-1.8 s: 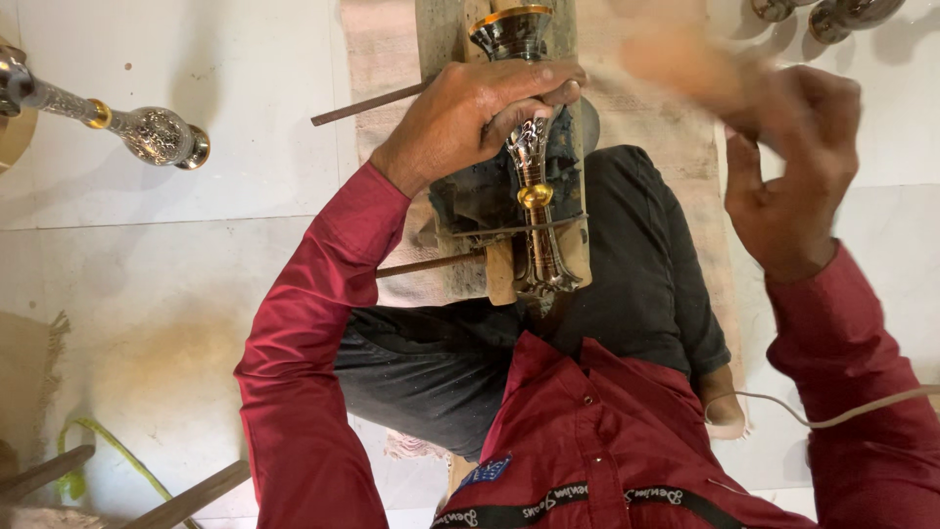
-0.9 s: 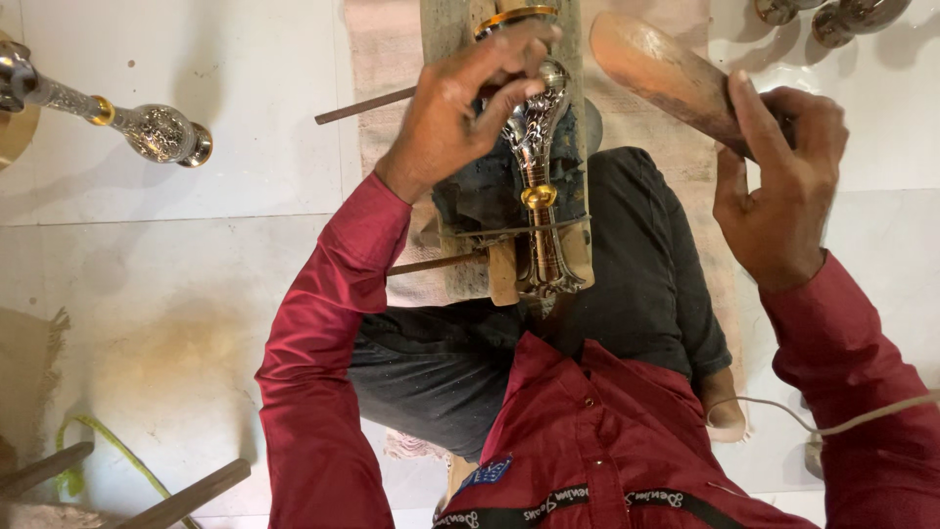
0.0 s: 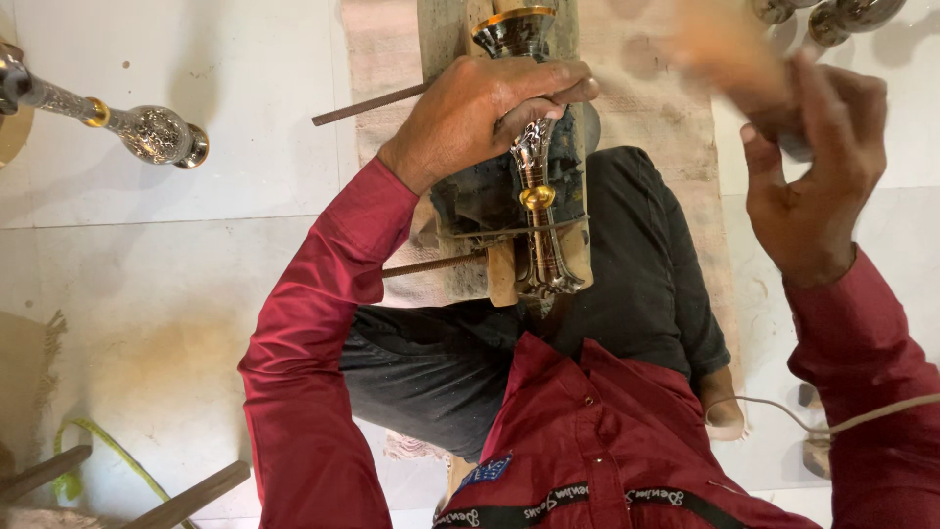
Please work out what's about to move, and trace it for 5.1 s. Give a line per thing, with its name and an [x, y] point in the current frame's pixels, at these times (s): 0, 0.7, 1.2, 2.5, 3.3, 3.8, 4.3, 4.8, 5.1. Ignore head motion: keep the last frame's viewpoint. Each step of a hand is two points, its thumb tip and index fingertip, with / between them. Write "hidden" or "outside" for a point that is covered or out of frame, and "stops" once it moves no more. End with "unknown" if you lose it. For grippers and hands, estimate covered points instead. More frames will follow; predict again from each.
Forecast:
flat wooden mallet stick: [752, 81] [788, 71] [707, 88] [735, 89] [682, 51] [654, 16] outside [681, 14] [680, 41]
small metal engraving chisel: [566, 94] [569, 90] [568, 91] [573, 94] [523, 76] [519, 75] [525, 68] [510, 57] [526, 68]
left hand: [560, 114]/[583, 64] [560, 108]/[591, 61] [566, 110]/[595, 57] [557, 112]/[589, 66] [531, 95]/[531, 38] [533, 94]/[529, 37] [534, 94]/[528, 38] [527, 81]/[528, 53] [539, 87]/[536, 34]
right hand: [764, 124]/[772, 76] [767, 130]/[797, 69] [764, 133]/[783, 77] [765, 140]/[774, 94] [764, 77]/[715, 48] [768, 35]/outside [773, 36]/outside [783, 58]/outside [771, 56]/[722, 17]

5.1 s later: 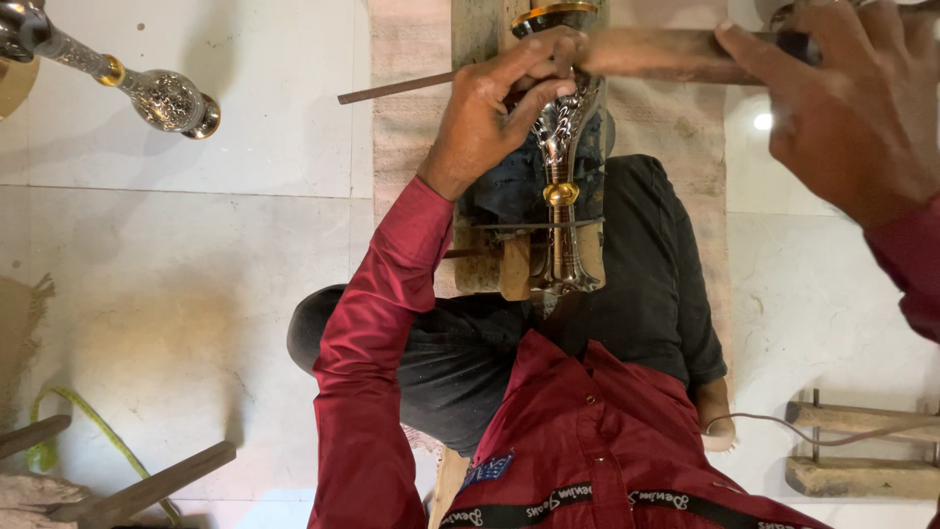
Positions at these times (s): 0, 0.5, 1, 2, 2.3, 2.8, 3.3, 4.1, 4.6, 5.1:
flat wooden mallet stick: [705, 56] [826, 9] [707, 7] [850, 12] [701, 11] [834, 16] [712, 12] [693, 87] [668, 134] [690, 117]
small metal engraving chisel: [552, 68] [560, 61] [565, 54] [571, 50] [573, 51] [578, 49] [577, 52] [517, 20] [604, 90] [609, 87]
left hand: [562, 88]/[566, 35] [564, 87]/[566, 30] [570, 83]/[571, 20] [574, 81]/[570, 11] [575, 80]/[573, 15] [573, 80]/[573, 17] [575, 84]/[576, 20] [535, 51]/outside [597, 111]/[630, 57] [603, 109]/[639, 63]
right hand: [791, 79]/[750, 36] [831, 40]/[815, 13] [843, 28]/[831, 21] [838, 23]/[803, 11] [834, 29]/[803, 3] [829, 26]/outside [819, 32]/[781, 16] [754, 125]/[741, 71] [692, 186]/[698, 124] [712, 174]/[725, 121]

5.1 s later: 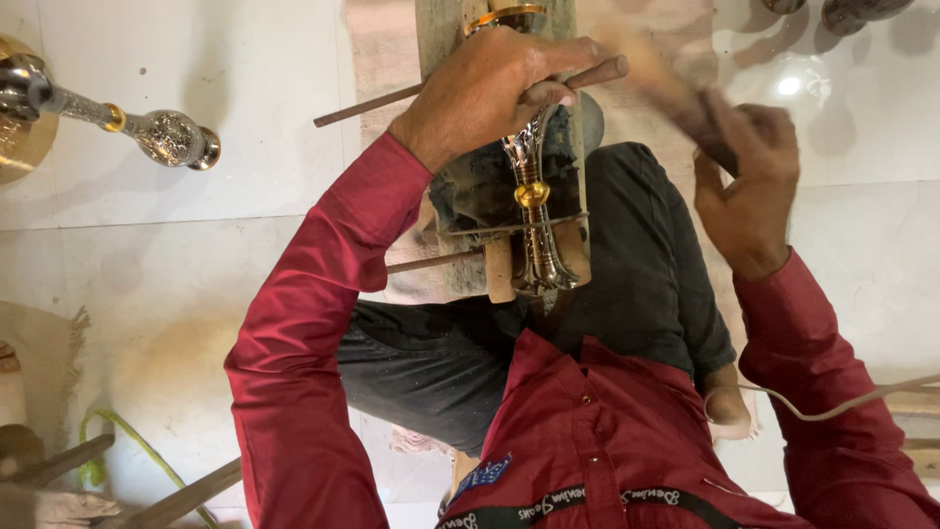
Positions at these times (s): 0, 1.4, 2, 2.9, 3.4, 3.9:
flat wooden mallet stick: [676, 98] [761, 89] [726, 106] [786, 90] [701, 109] [697, 106]
left hand: [579, 102]/[609, 52] [552, 104]/[604, 71] [560, 106]/[604, 71] [574, 116]/[614, 67] [576, 109]/[620, 65] [571, 105]/[609, 59]
right hand: [706, 155]/[711, 99] [730, 155]/[761, 98] [739, 168]/[771, 108] [734, 159]/[775, 104] [735, 163]/[773, 116] [721, 177]/[740, 120]

